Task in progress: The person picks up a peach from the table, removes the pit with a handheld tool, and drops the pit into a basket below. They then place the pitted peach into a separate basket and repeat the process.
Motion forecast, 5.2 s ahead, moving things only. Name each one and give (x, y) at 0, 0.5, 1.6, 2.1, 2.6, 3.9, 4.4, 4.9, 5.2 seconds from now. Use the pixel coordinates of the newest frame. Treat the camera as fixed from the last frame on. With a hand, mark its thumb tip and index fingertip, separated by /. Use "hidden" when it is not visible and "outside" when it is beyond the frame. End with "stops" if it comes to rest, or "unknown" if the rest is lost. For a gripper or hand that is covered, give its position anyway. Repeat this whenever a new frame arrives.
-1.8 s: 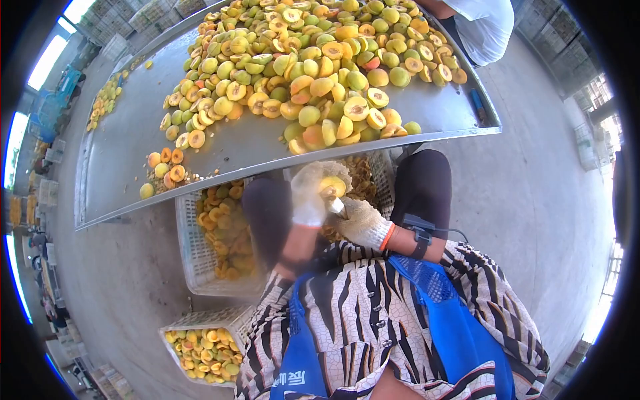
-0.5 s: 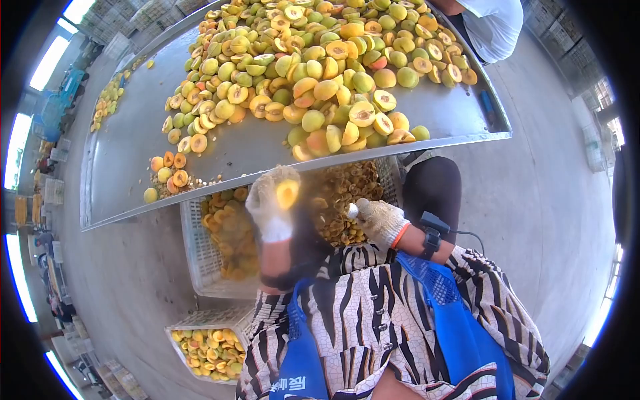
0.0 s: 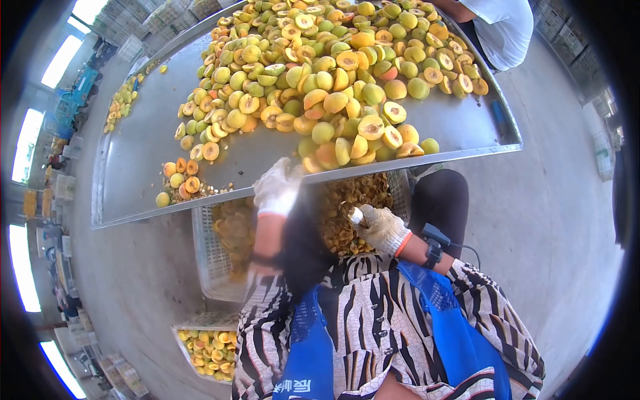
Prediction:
metal pitting tool: (355, 215) (374, 199) (355, 222) (359, 229) (351, 239) (378, 202) (368, 209) (341, 206) (347, 214)
yellow peach half: (312, 164) (303, 181) (341, 208) (344, 214) (344, 222) hidden hidden hidden hidden
green-yellow peach half: (307, 148) (307, 148) (307, 148) (307, 148) (307, 148) (296, 150) (262, 164) (324, 194) (335, 198)
left hand: (298, 168)/(282, 162) (292, 170)/(306, 168) (319, 186)/(338, 188) (330, 191)/(348, 194) (329, 191)/(346, 200) (299, 156)/(283, 137) (240, 160)/(262, 158) (313, 180)/(329, 178) (316, 179)/(336, 183)
right hand: (355, 229)/(359, 220) (363, 209)/(368, 200) (357, 235)/(349, 225) (353, 246)/(349, 241) (346, 258)/(350, 262) (365, 220)/(371, 219) (365, 221)/(375, 218) (339, 223)/(340, 203) (348, 227)/(344, 219)

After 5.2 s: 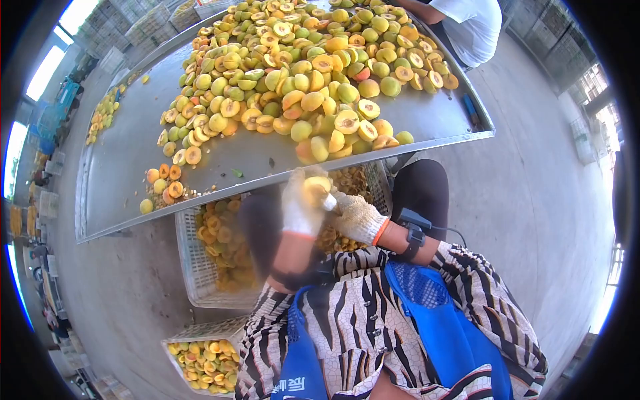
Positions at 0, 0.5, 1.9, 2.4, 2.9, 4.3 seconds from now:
metal pitting tool: (329, 202) (336, 216) (362, 187) (330, 194) (328, 205) (340, 231)
green-yellow peach half: (316, 188) (328, 198) hidden hidden hidden hidden
green-yellow peach half: (301, 131) (301, 131) (302, 126) (298, 183) (315, 194) (337, 218)
left hand: (297, 170)/(317, 172) (313, 175)/(329, 182) (313, 128)/(292, 120) (283, 166)/(303, 167) (299, 174)/(316, 174) (327, 187)/(345, 198)
right hand: (330, 214)/(326, 208) (330, 233)/(330, 234) (352, 199)/(354, 199) (324, 209)/(332, 201) (328, 219)/(322, 211) (342, 237)/(348, 250)

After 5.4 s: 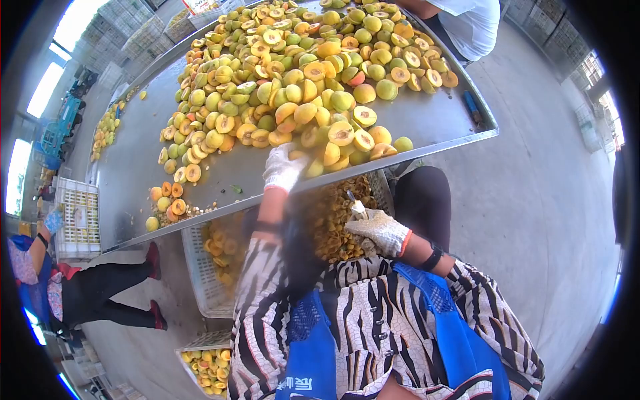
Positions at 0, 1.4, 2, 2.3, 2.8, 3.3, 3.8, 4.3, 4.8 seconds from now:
metal pitting tool: (357, 207) (335, 223) (341, 223) (345, 224) (338, 226) (335, 234) (333, 239) (335, 253) (343, 215)
orange peach half: (298, 154) (322, 208) (325, 212) (330, 215) (325, 208) (326, 214) (328, 222) (302, 212) (332, 211)
left hand: (304, 157)/(288, 145) (299, 193)/(319, 190) (308, 196)/(326, 194) (319, 201)/(332, 200) (314, 191)/(332, 196) (307, 200)/(322, 195) (309, 198)/(329, 205) (279, 192)/(298, 195) (320, 196)/(333, 196)
right hand: (345, 224)/(353, 228) (340, 238)/(345, 227) (348, 236)/(351, 225) (356, 236)/(355, 224) (336, 248)/(336, 248) (334, 257)/(338, 260) (332, 257)/(338, 267) (338, 263)/(339, 256) (330, 230)/(337, 213)

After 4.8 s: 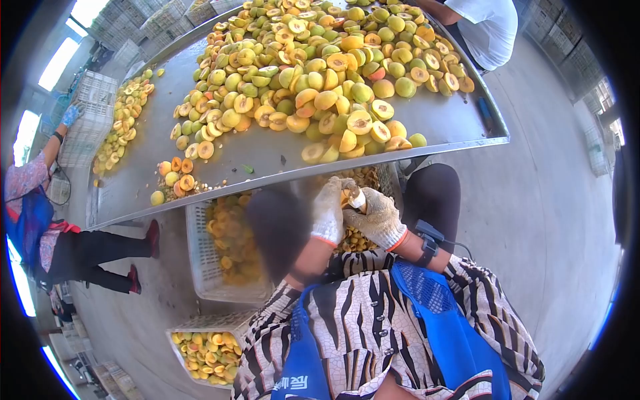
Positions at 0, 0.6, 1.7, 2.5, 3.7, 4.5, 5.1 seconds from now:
metal pitting tool: (357, 199) (385, 170) (397, 184) (428, 195) (424, 232) (331, 234) (335, 229)
orange peach half: (344, 197) (332, 219) hidden hidden hidden hidden hidden
pale yellow peach half: (313, 152) (313, 152) hidden (308, 141) (331, 207) (310, 229) (318, 217)
left hand: (335, 180)/(348, 181) (329, 201)/(332, 197) (320, 151)/(309, 146) (316, 144)/(300, 138) (296, 175)/(325, 177) (282, 204)/(305, 201) (281, 197)/(309, 191)
right hand: (343, 213)/(351, 197) (367, 179)/(382, 164) (386, 201)/(388, 198) (417, 209)/(417, 205) (411, 245)/(412, 237) (320, 253)/(331, 242) (327, 246)/(333, 230)

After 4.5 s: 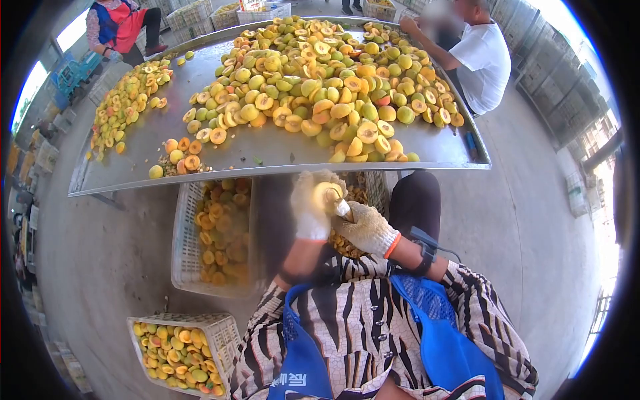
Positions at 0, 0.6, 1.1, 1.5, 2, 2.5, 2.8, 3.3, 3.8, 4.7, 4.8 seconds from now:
metal pitting tool: (342, 208) (346, 205) (353, 211) (354, 216) (354, 220) (365, 199) (368, 187) (370, 187) (377, 195) (361, 202) (361, 206)
pale yellow peach half: (328, 196) (333, 192) (344, 196) (349, 199) (352, 202) (328, 180) hidden hidden hidden hidden hidden
yellow peach half: (293, 123) (293, 123) (293, 123) (293, 123) (293, 123) (293, 123) (293, 123) (293, 135) (293, 149) (346, 191) (347, 194)
left hand: (303, 174)/(323, 176) (300, 172)/(325, 173) (319, 171)/(343, 180) (337, 174)/(350, 184) (353, 178)/(362, 191) (319, 163)/(328, 168) (258, 146)/(249, 132) (304, 135)/(300, 123) (296, 134)/(298, 136) (334, 169)/(343, 165) (332, 170)/(347, 170)
right hand: (332, 223)/(339, 218) (338, 219)/(342, 208) (345, 226)/(347, 219) (347, 234)/(348, 228) (356, 237)/(354, 241) (363, 217)/(361, 217) (364, 198)/(363, 202) (365, 201)/(366, 201) (368, 208)/(371, 210) (350, 217)/(352, 210) (351, 222)/(352, 216)

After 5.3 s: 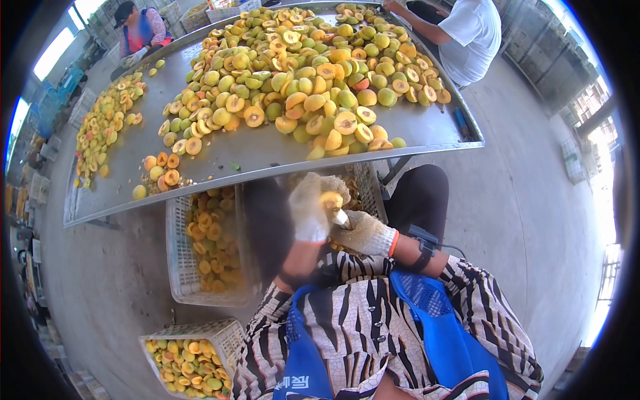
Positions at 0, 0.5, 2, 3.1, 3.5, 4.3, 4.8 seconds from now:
metal pitting tool: (340, 217) (341, 223) (354, 198) (339, 217) (341, 213) (335, 222) (333, 219)
golden peach half: (286, 124) (286, 124) (277, 167) (328, 203) (330, 193) (330, 203) (327, 202)
left hand: (315, 177)/(327, 179) (319, 175)/(339, 183) (257, 154)/(276, 151) (310, 183)/(324, 186) (312, 170)/(323, 168) (312, 177)/(328, 181) (307, 174)/(331, 187)
right hand: (330, 235)/(329, 233) (338, 230)/(347, 243) (343, 215)/(344, 216) (333, 231)/(330, 227) (331, 236)/(334, 237) (332, 236)/(331, 240) (331, 235)/(333, 242)

